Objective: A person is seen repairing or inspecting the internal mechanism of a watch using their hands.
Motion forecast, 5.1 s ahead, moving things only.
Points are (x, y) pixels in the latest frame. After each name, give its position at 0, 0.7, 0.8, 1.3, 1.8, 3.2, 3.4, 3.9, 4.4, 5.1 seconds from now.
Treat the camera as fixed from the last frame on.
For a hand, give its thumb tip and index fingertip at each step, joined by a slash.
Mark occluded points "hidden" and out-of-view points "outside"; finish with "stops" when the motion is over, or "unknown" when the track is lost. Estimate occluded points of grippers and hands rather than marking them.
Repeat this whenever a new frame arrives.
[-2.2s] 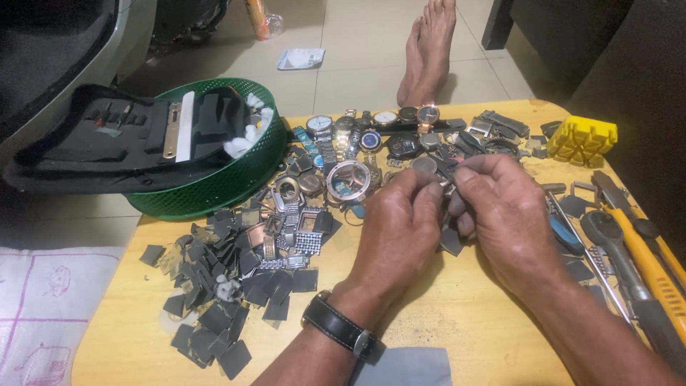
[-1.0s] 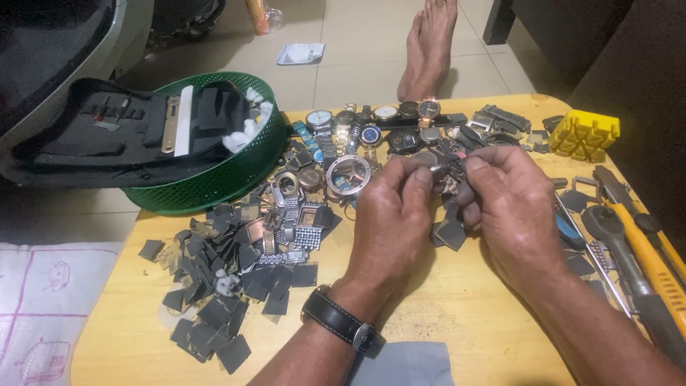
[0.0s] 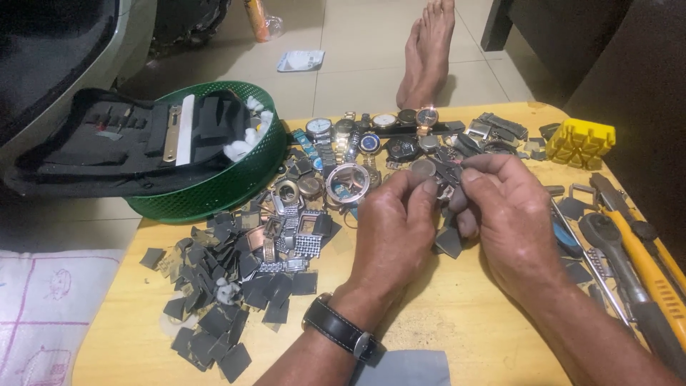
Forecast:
small metal watch part: (437, 181) (446, 184) (442, 179) (451, 185) (451, 185) (450, 188) (443, 184) (450, 190) (449, 190) (446, 186)
left hand: (432, 190)/(438, 179) (441, 193)/(452, 200) (435, 189)/(445, 191) (446, 194)/(452, 199) (444, 196)/(448, 202) (444, 199)/(447, 210) (434, 193)/(440, 199) (444, 198)/(450, 207) (442, 197)/(449, 208) (439, 195)/(446, 198)
right hand: (469, 177)/(465, 162) (463, 179)/(456, 162) (465, 180)/(460, 162) (467, 181)/(460, 164) (465, 182)/(461, 164) (462, 187)/(454, 167) (456, 189)/(450, 175) (463, 186)/(457, 168) stops

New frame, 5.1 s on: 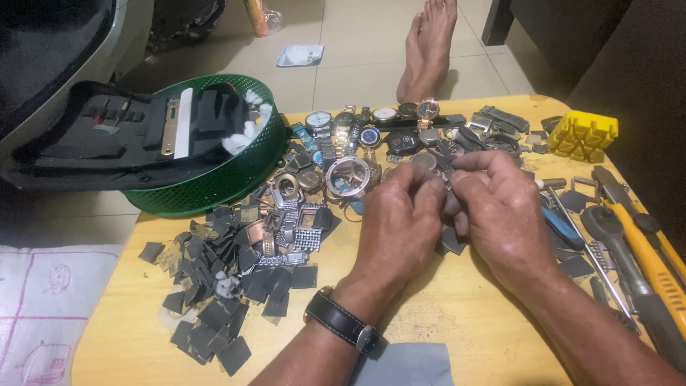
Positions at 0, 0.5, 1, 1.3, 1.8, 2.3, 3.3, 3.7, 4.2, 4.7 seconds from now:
small dark sandpaper piece: (447, 168) (449, 169) (448, 172) (470, 161) (454, 165) (448, 167) stops
left hand: (437, 189)/(444, 193) (444, 192)/(448, 204) (435, 187)/(443, 197) (437, 186)/(445, 186) (434, 184)/(444, 188) (440, 188)/(446, 194) (446, 194)/(454, 206) (449, 183)/(451, 180) (450, 193)/(455, 201) (443, 186)/(449, 182)
right hand: (457, 180)/(452, 161) (460, 179)/(456, 162) (457, 183)/(450, 168) (480, 167)/(479, 146) (467, 171)/(465, 149) (461, 179)/(454, 161) (465, 176)/(457, 161) (461, 179)/(454, 156) stops

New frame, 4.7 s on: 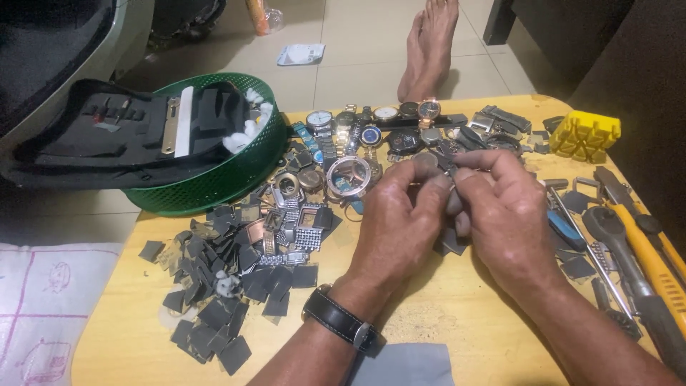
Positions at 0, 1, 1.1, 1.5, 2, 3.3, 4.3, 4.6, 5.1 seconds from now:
small metal watch part: (449, 177) (449, 178) (452, 182) (451, 179) (450, 175) (436, 171) (431, 168) (410, 157) (413, 160)
small dark sandpaper piece: (447, 166) (447, 167) (448, 168) (449, 169) (448, 163) (441, 162) (443, 163) (437, 186) (478, 195)
left hand: (442, 186)/(449, 182) (445, 187)/(451, 197) (447, 189)/(452, 206) (449, 190)/(454, 209) (443, 180)/(451, 193) (422, 171)/(433, 176) (412, 167)/(436, 171) (406, 157)/(416, 161) (412, 164)/(421, 168)
right hand: (459, 179)/(454, 158) (460, 180)/(453, 164) (462, 180)/(454, 165) (463, 179)/(454, 167) (461, 173)/(452, 157) (456, 165)/(447, 152) (463, 166)/(456, 152) (452, 195)/(440, 184) (495, 199)/(486, 207)

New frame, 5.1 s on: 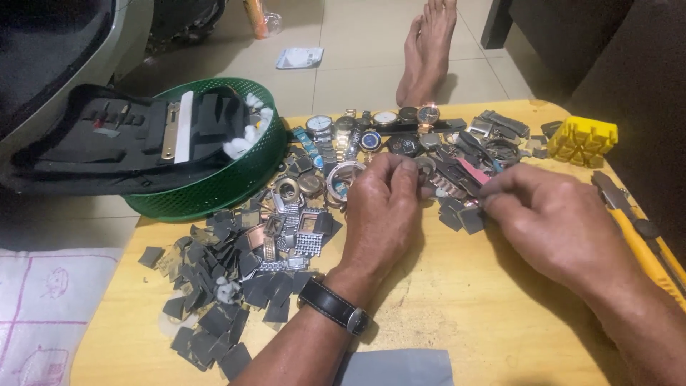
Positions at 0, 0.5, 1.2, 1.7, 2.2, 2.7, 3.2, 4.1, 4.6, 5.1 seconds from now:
small metal watch part: (416, 165) (425, 171) (431, 172) (437, 175) (444, 179) (448, 183) (447, 181) stops
dark sandpaper square: (472, 220) (471, 224) (454, 166) (440, 176) (446, 169) (452, 169) (451, 168) stops
left hand: (415, 169)/(424, 173) (421, 173)/(430, 180) (428, 171)/(435, 187) (427, 175)/(436, 182) (433, 180)/(445, 188) (444, 193)/(452, 200) (437, 194)/(448, 195) (435, 191)/(440, 196) (431, 189)/(437, 183) (428, 188)/(438, 186)
right hand: (497, 205)/(488, 212) (478, 224)/(473, 214) (465, 173)/(470, 154) (439, 190)/(437, 167) (461, 184)/(460, 168) (465, 184)/(466, 168) (468, 183)/(467, 166) (462, 184)/(464, 169) (462, 185)/(461, 169) (461, 185)/(458, 170)

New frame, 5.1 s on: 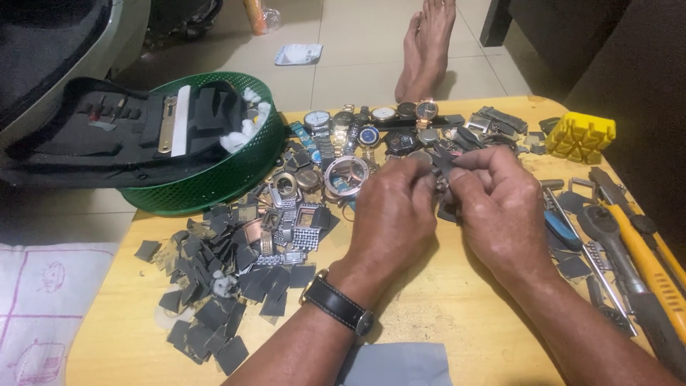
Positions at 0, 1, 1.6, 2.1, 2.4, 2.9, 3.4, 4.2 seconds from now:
left hand: (425, 182)/(435, 181) (440, 189)/(441, 202) (442, 193)/(444, 208) (425, 179)/(434, 177) (432, 177)/(439, 181) (439, 187)/(442, 204) (436, 183)/(443, 192) (446, 186)/(452, 190)

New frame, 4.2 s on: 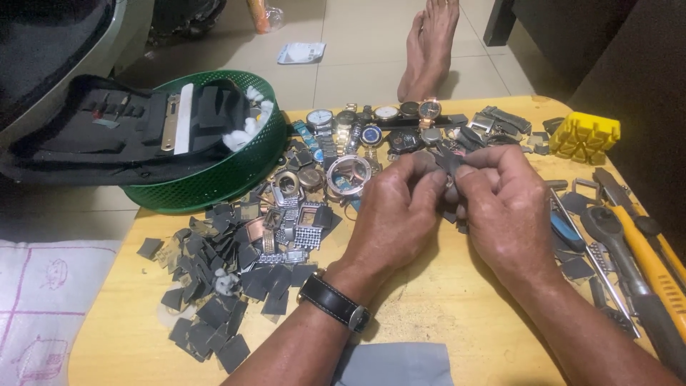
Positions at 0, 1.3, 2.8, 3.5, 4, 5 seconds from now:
dark sandpaper square: (449, 162) (454, 161) (451, 164) (467, 160) (459, 163) (445, 167)
left hand: (449, 185)/(454, 189) (444, 186)/(452, 201) (439, 184)/(446, 190) (437, 182)/(447, 190) (435, 173)/(443, 171) (434, 183)/(439, 185)
right hand: (465, 175)/(465, 160) (469, 173)/(469, 159) (468, 174)/(466, 162) (476, 169)/(479, 150) (472, 170)/(475, 155) (458, 176)/(458, 164)

